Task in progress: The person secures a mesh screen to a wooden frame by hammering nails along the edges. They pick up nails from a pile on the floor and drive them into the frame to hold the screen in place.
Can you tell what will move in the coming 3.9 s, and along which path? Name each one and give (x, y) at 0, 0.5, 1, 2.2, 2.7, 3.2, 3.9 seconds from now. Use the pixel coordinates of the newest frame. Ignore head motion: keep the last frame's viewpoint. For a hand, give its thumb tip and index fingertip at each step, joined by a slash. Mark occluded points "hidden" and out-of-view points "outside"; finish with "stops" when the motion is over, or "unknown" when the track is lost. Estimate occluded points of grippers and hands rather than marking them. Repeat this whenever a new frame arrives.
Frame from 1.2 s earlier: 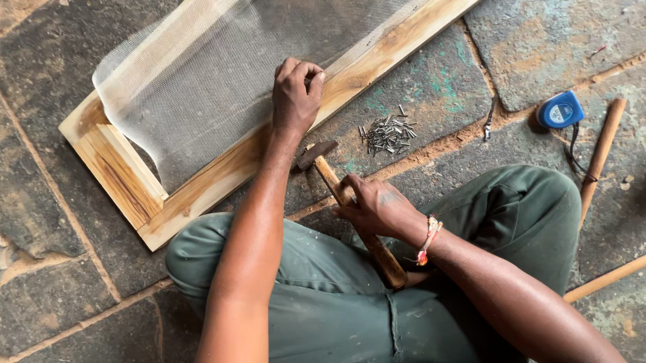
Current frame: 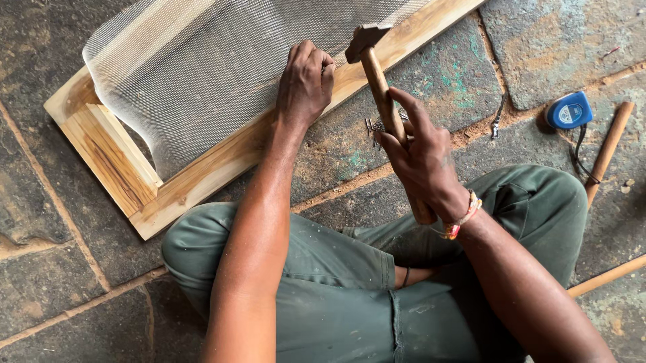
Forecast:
hammer with wooden handle: (390, 113) (379, 107) (380, 107) (373, 116) (366, 118) (363, 119) (474, 74)
left hand: (326, 64)/(324, 69) (329, 63)/(323, 65) (334, 72)/(317, 57) (344, 102)/(307, 65) (344, 97)/(301, 63) (342, 100)/(299, 64) (353, 107)/(357, 98)
right hand: (378, 135)/(394, 89) (370, 122)/(374, 85) (373, 122)/(380, 87) (367, 128)/(373, 97) (362, 130)/(366, 97) (361, 131)/(355, 98) (462, 73)/(491, 44)

